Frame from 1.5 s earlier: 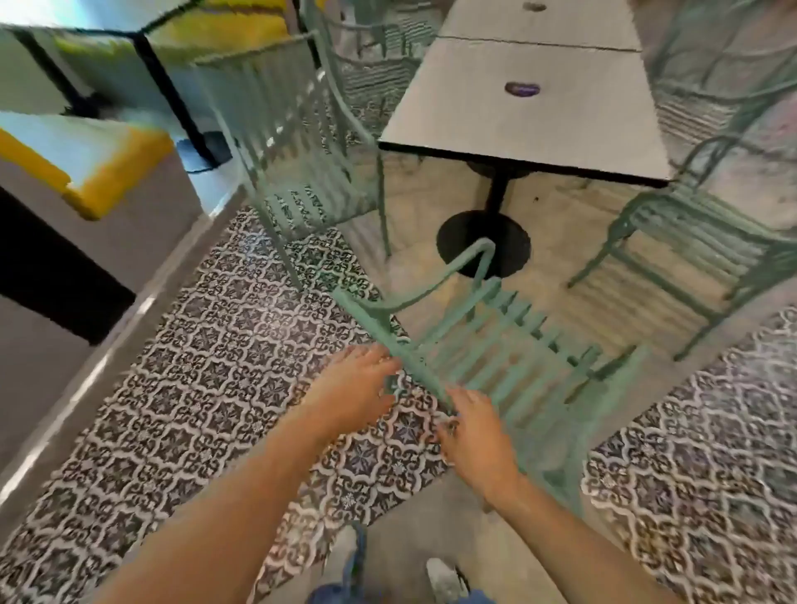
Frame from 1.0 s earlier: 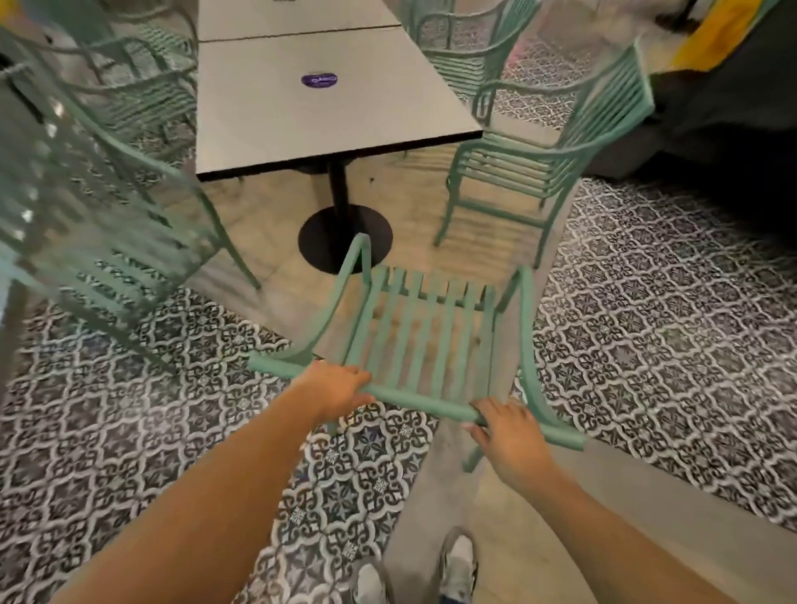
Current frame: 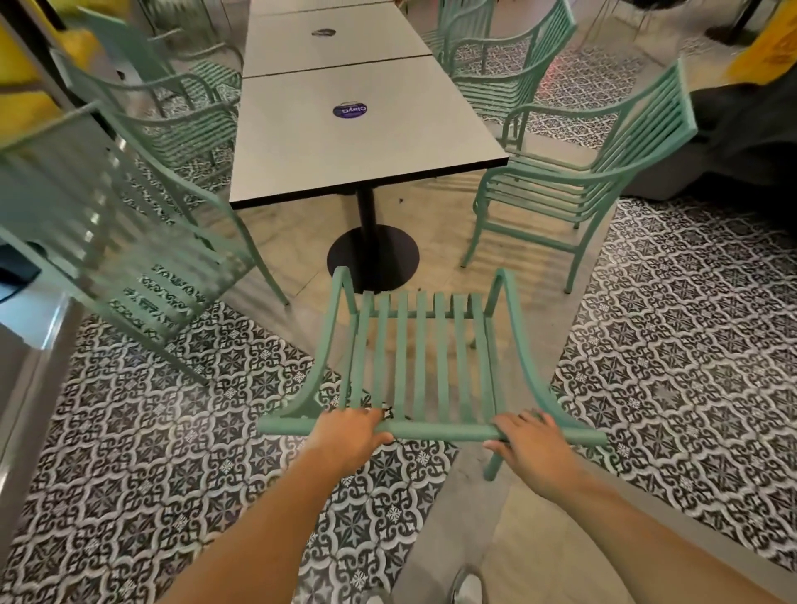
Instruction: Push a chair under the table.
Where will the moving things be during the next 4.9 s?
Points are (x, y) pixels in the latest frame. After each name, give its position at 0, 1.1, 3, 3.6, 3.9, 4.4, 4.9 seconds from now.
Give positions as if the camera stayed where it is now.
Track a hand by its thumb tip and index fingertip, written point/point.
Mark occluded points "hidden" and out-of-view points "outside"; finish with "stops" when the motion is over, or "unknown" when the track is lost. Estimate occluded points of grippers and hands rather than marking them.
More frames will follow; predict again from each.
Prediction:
green slatted armchair: (418, 371) (403, 375) (382, 317) (380, 300) (381, 294) (379, 288) (380, 277)
left hand: (393, 432)/(374, 422) (281, 450)/(245, 450) (294, 325)/(293, 336) (302, 301)/(307, 306) (300, 290)/(302, 299) (301, 280)/(300, 291) (304, 265)/(305, 275)
right hand: (488, 438)/(487, 426) (563, 392)/(613, 399) (493, 306)/(510, 311) (484, 277)/(498, 282) (480, 265)/(494, 272) (477, 253)/(490, 258) (474, 236)/(487, 245)

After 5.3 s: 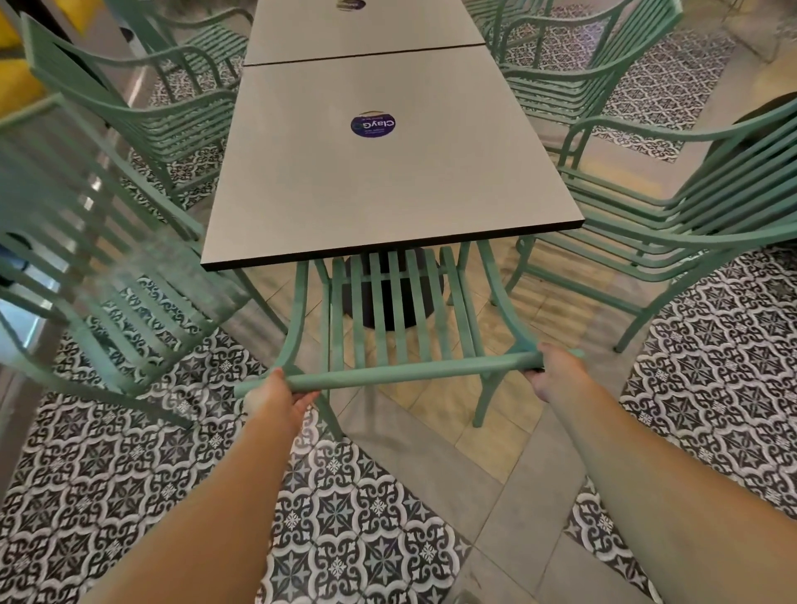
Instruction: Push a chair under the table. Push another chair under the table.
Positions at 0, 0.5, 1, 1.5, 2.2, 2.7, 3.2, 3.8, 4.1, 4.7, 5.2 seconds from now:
green slatted armchair: (396, 321) (395, 315) (394, 311) (396, 307) (417, 317) stops
left hand: (285, 368)/(290, 376) (290, 358)/(292, 368) (285, 350)/(289, 362) (280, 359)/(284, 363) (492, 368)/(479, 347) outside outside outside outside outside outside
right hand: (531, 343)/(544, 352) (526, 327)/(545, 340) (519, 321)/(538, 335) (528, 330)/(533, 336) (697, 433)/(718, 406) outside outside outside outside outside outside

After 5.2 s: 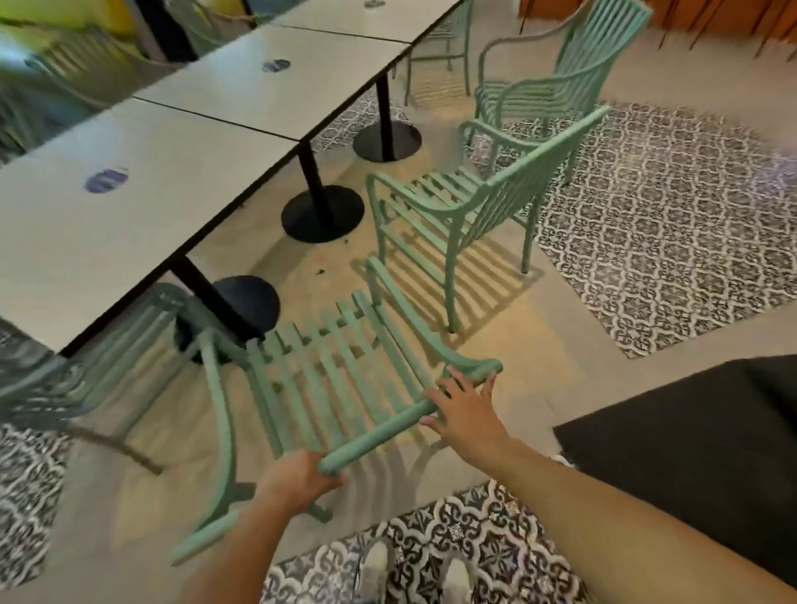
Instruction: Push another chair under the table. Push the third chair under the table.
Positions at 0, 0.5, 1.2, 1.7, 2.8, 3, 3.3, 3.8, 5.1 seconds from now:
green slatted armchair: (342, 392) (320, 390) (323, 390) (328, 369) (314, 306) (307, 304) (303, 301) (302, 301) (311, 274)
left hand: (345, 471)/(326, 473) (371, 441)/(348, 448) (222, 499)/(204, 541) (286, 459)/(289, 465) (288, 344)/(289, 353) (281, 333)/(286, 338) (278, 328)/(286, 343) (265, 332)/(274, 358) (528, 159)/(518, 160)
right hand: (420, 414)/(424, 391) (424, 360)/(420, 344) (423, 312)/(436, 319) (428, 285)/(430, 285) (390, 205)/(398, 210) (384, 203)/(388, 207) (375, 193)/(383, 201) (386, 179)/(390, 188) (572, 139)/(566, 126)

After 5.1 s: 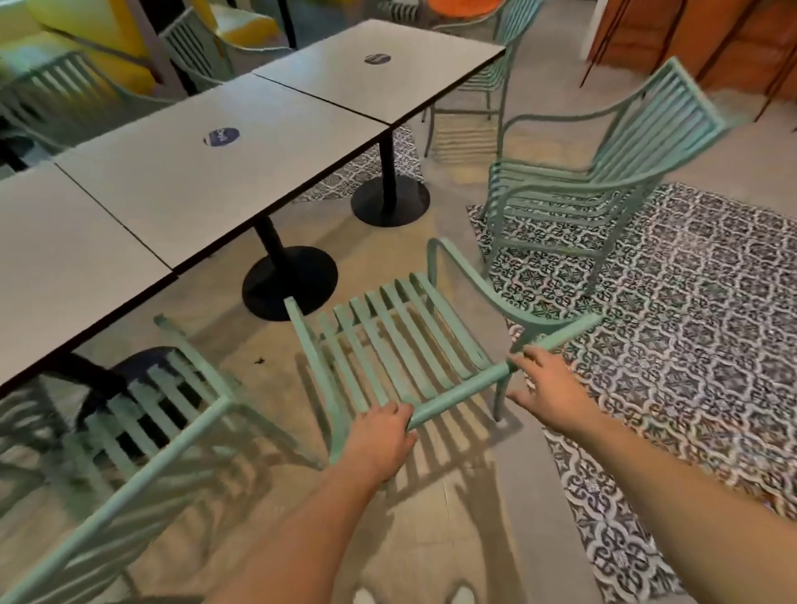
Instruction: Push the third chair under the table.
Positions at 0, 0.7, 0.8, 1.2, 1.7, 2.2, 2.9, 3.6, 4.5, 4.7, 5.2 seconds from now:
green slatted armchair: (405, 349) (399, 332) (394, 328) (383, 299) (369, 282) (375, 283) (367, 278) (356, 268) (340, 249) (340, 244) (337, 232)
left hand: (416, 426)/(409, 412) (422, 360)/(412, 355) (422, 346)/(412, 340) (419, 302)/(410, 301) (402, 277)/(392, 278) (350, 305)/(350, 317) (347, 301)/(344, 316) (339, 289)/(338, 301) (303, 273)/(308, 288) (304, 269)/(305, 283) (300, 261)/(302, 274)
right hand: (506, 393)/(509, 358) (481, 318)/(483, 314) (477, 303)/(480, 300) (467, 249)/(464, 257) (444, 234)/(445, 223) (471, 207)/(479, 214) (457, 211)/(471, 214) (450, 199)/(456, 203) (423, 180)/(430, 190) (422, 178)/(428, 184) (416, 169)/(423, 177)

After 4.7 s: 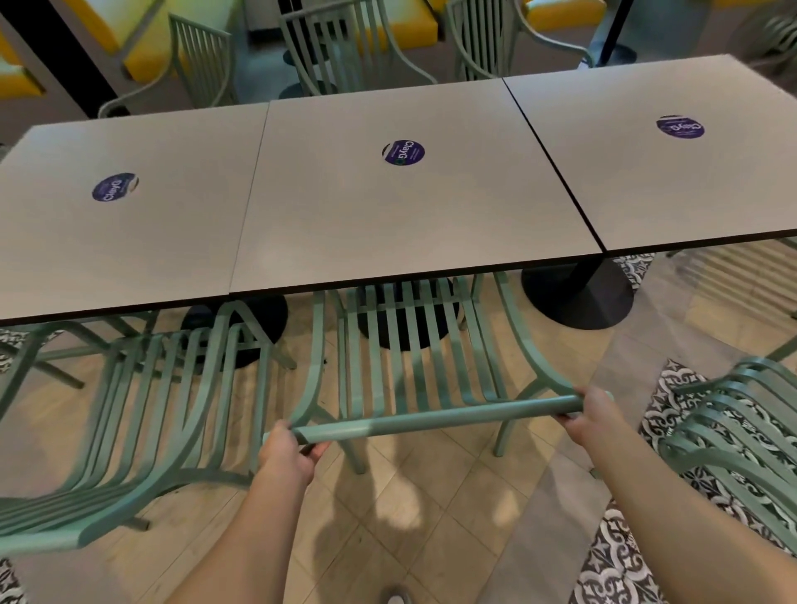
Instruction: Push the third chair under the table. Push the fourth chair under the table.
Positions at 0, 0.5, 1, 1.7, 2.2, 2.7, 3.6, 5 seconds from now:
green slatted armchair: (413, 364) (415, 352) (415, 355) (416, 369) (416, 369) (413, 348) (411, 338) (411, 338)
left hand: (296, 418)/(297, 425) (304, 402)/(305, 409) (302, 406)/(307, 412) (293, 436)/(297, 443) (293, 434)/(299, 440) (304, 397)/(309, 405) (431, 422)/(432, 428) outside
right hand: (566, 386)/(573, 394) (566, 370)/(574, 378) (562, 371)/(571, 379) (568, 396)/(570, 400) (566, 396)/(570, 399) (562, 358)/(567, 368) (690, 520)/(675, 514) unknown

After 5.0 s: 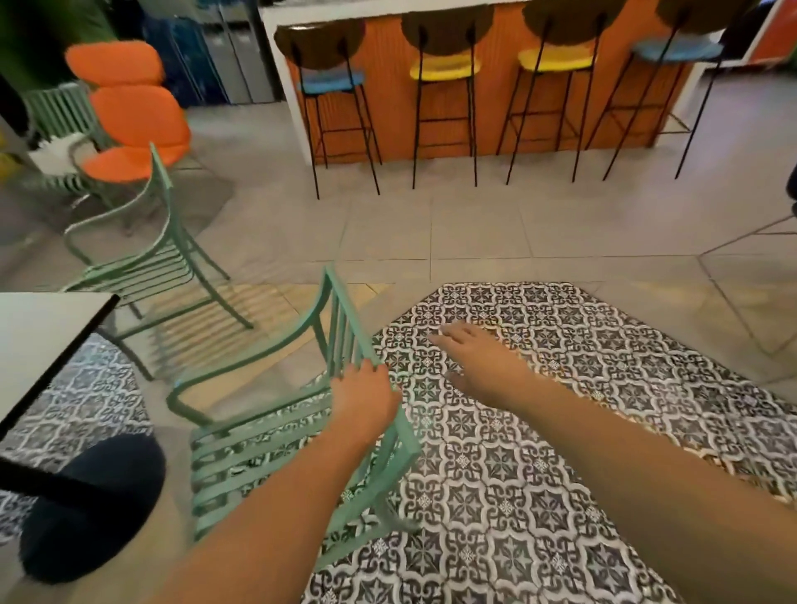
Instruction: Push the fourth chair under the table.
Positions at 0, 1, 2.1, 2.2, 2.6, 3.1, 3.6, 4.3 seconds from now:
green slatted armchair: (293, 436) (307, 425) (306, 418) (303, 424) (305, 430) (298, 450) (243, 447) (162, 434)
left hand: (397, 386)/(379, 370) (370, 327)/(356, 340) (370, 415)/(372, 439) (366, 429)/(368, 455) (314, 553)/outside (340, 566)/(354, 575) (276, 568)/(282, 574) (155, 557)/(165, 560)
right hand: (444, 369)/(427, 325) (365, 306)/(332, 298) (363, 371)/(350, 365) (360, 380)/(348, 374) (332, 307)/(344, 294) (334, 355)/(341, 362) (295, 361)/(300, 361) (226, 357)/(234, 357)

